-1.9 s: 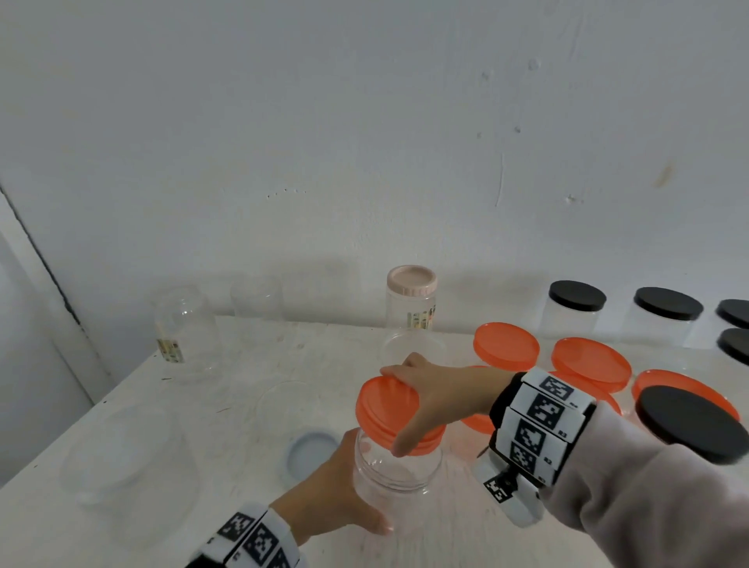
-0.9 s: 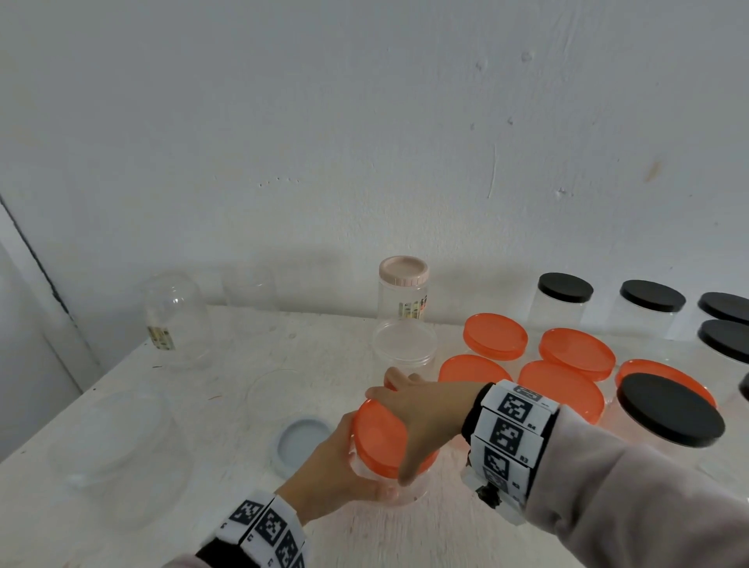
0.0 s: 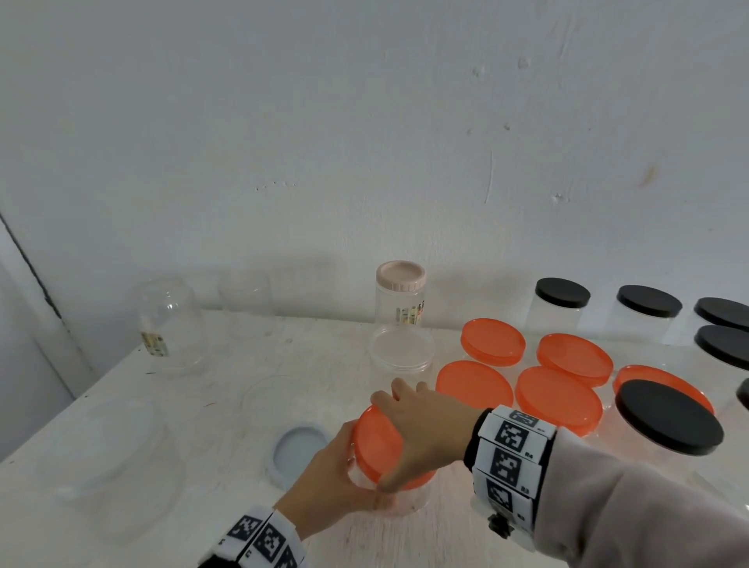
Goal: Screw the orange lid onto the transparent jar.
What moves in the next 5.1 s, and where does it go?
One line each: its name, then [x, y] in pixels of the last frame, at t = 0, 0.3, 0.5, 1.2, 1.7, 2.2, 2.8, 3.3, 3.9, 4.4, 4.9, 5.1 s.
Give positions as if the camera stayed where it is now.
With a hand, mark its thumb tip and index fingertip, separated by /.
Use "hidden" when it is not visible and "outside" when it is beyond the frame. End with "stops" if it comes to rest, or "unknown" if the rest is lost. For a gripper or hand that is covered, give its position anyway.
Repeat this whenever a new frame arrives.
orange lid: [392, 447] [393, 447] [393, 448] [394, 452] [395, 451] [395, 454] [396, 458] [393, 455] [398, 458] stops
transparent threaded jar: [392, 488] [393, 489] [393, 489] [393, 490] [393, 492] [394, 498] [395, 500] [394, 499] [397, 500] stops
left hand: [404, 508]/[375, 421] [403, 510]/[374, 422] [405, 509]/[371, 417] [405, 507]/[374, 414] [406, 504]/[376, 420] [405, 514]/[381, 422] [407, 518]/[385, 429] [408, 518]/[388, 426] stops
right hand: [375, 492]/[374, 406] [374, 496]/[366, 402] [386, 495]/[358, 407] [417, 484]/[350, 419] [387, 494]/[361, 407] [374, 498]/[368, 410] [407, 498]/[355, 418] [423, 491]/[348, 422] [391, 506]/[360, 413] [390, 500]/[360, 414] [372, 496]/[374, 409] [388, 507]/[359, 412]

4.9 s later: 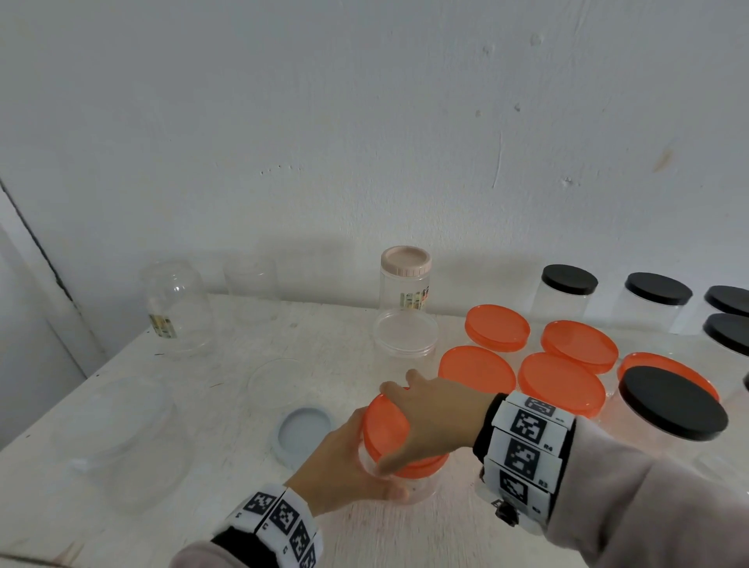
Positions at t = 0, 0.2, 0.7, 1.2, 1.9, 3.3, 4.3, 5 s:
right hand: [374, 473]/[377, 391] [389, 484]/[362, 393] [393, 473]/[363, 389] [380, 462]/[352, 391] [365, 449]/[379, 388] [372, 458]/[356, 395] [374, 463]/[359, 393] [376, 469]/[368, 380]

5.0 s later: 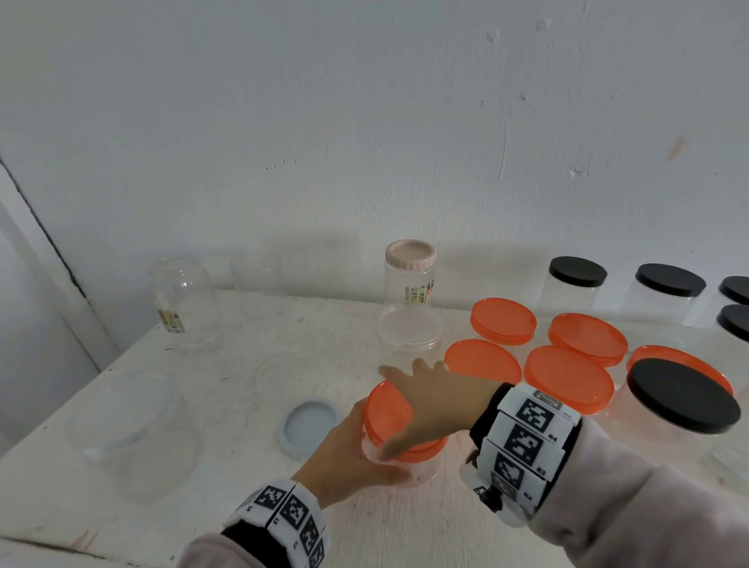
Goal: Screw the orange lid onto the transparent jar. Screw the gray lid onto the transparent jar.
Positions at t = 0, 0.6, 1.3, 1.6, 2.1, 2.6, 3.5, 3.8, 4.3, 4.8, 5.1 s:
orange lid: [404, 423] [404, 416] [418, 404] [418, 402] [416, 391] stops
transparent threaded jar: [403, 467] [405, 464] [415, 452] [414, 452] [414, 441] stops
clear lidded tub: [135, 433] [135, 433] [154, 430] [175, 389] [332, 302] [358, 309] stops
clear flat lid: [288, 378] [288, 378] [288, 378] [288, 378] hidden hidden [276, 381] [243, 389] [242, 397] [248, 400] [243, 395]
left hand: [420, 482]/[389, 395] [417, 475]/[386, 395] [177, 423]/[142, 374] [206, 396]/[170, 345] [353, 311]/[329, 272] [374, 313]/[346, 272] [298, 388]/[275, 350] [266, 397]/[244, 356] [262, 395]/[242, 353] [262, 397]/[245, 351] [258, 392]/[240, 354]
right hand: [380, 461]/[372, 373] [381, 453]/[374, 377] [385, 438]/[389, 366] [384, 441]/[390, 367] [386, 442]/[389, 366] [386, 442]/[387, 365] [377, 431]/[381, 361] [302, 378]/[311, 324] [248, 276]/[268, 258] [236, 279]/[265, 253] [252, 306]/[266, 258]

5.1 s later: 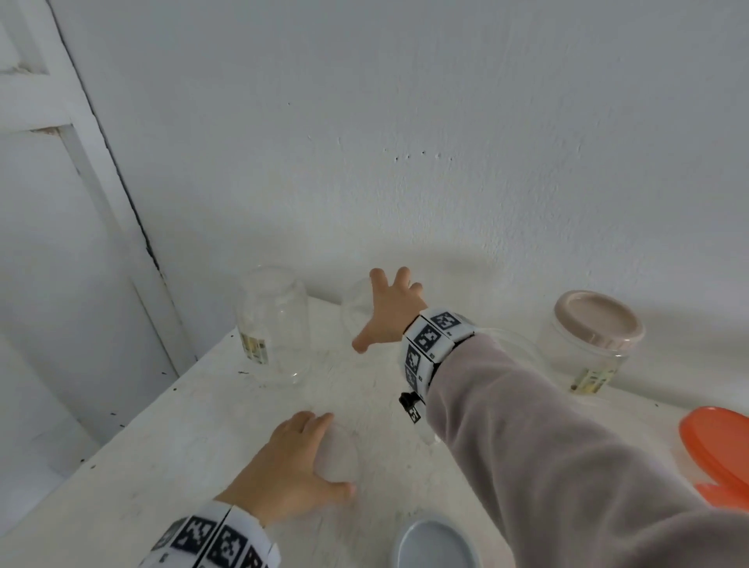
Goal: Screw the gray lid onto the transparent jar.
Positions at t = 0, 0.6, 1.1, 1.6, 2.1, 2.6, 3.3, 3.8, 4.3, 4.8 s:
clear flat lid: [326, 460] [264, 453] outside outside outside outside outside outside outside outside
clear plastic tub: [369, 314] [452, 426] outside outside outside outside outside outside outside outside
left hand: [357, 481]/[329, 404] [289, 415]/[286, 398] [389, 520]/[384, 438] outside/[535, 484] outside/[552, 515] outside/[546, 536] outside/[462, 536] outside/[511, 543] outside/[493, 541] outside/[506, 551]
right hand: [356, 346]/[378, 279] [488, 403]/[478, 419] outside outside outside outside/[520, 556] outside/[510, 532] outside outside/[456, 535] outside/[458, 551]

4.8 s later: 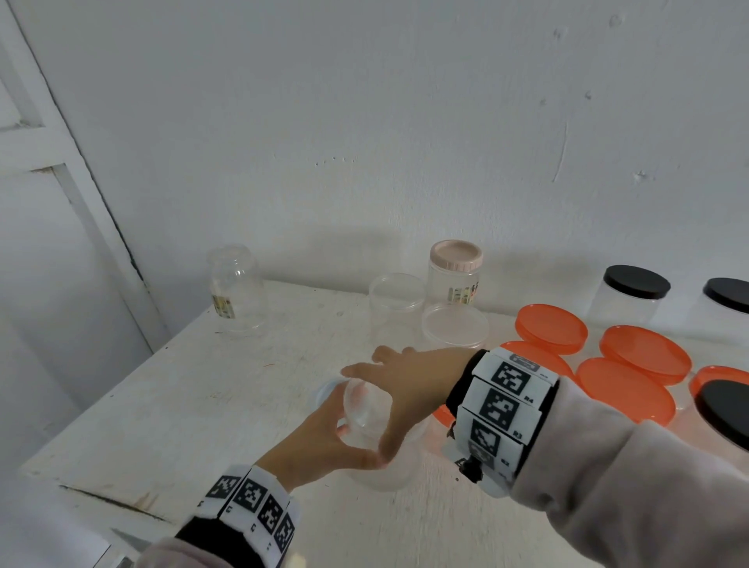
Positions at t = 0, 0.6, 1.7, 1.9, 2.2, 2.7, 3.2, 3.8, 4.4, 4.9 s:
clear flat lid: [378, 412] [380, 410] [389, 354] [385, 330] stops
clear plastic tub: [382, 459] [384, 459] [382, 390] [380, 366] stops
gray lid: [328, 395] [328, 395] [294, 364] [262, 358] [221, 364] [186, 364] [187, 364] [166, 356] [257, 331] [335, 350]
transparent jar with label: [236, 289] [236, 289] [236, 289] [236, 289] [236, 289] [231, 287] [233, 292] [257, 340] [362, 419] [378, 423]
left hand: [391, 460]/[374, 374] [386, 463]/[377, 378] [314, 380]/[294, 339] [284, 367]/[260, 333] [238, 361]/[227, 338] [191, 362]/[189, 344] [188, 360]/[189, 342] [155, 343]/[158, 323] [254, 320]/[249, 286] [354, 345]/[328, 302]
right hand: [376, 456]/[343, 373] [361, 444]/[349, 366] [354, 375]/[368, 322] [354, 357]/[359, 312] [275, 310]/[287, 275] [214, 285]/[232, 260] [236, 313]/[234, 263] [263, 333]/[305, 327] [393, 489]/[374, 434] [389, 504]/[391, 414]

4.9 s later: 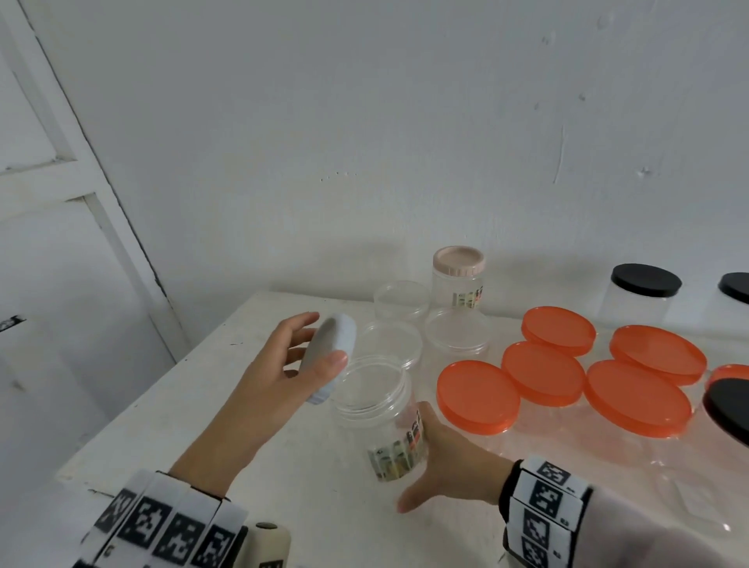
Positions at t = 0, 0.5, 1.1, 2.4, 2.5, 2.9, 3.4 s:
gray lid: [328, 356] [393, 382] [391, 391] [392, 403] [391, 402] [396, 400] [398, 400]
transparent jar with label: [382, 427] [404, 441] [396, 446] [399, 456] stops
left hand: [345, 351]/[324, 310] [424, 409]/[404, 337] [400, 446]/[363, 335] [405, 460]/[395, 382] [406, 459]/[394, 380] [411, 457]/[393, 373] [411, 462]/[394, 373]
right hand: [391, 507]/[394, 419] [390, 467]/[399, 371] [410, 456]/[420, 336] [426, 427]/[346, 397] [422, 435]/[345, 393] [369, 444]/[361, 364] [358, 421]/[383, 363]

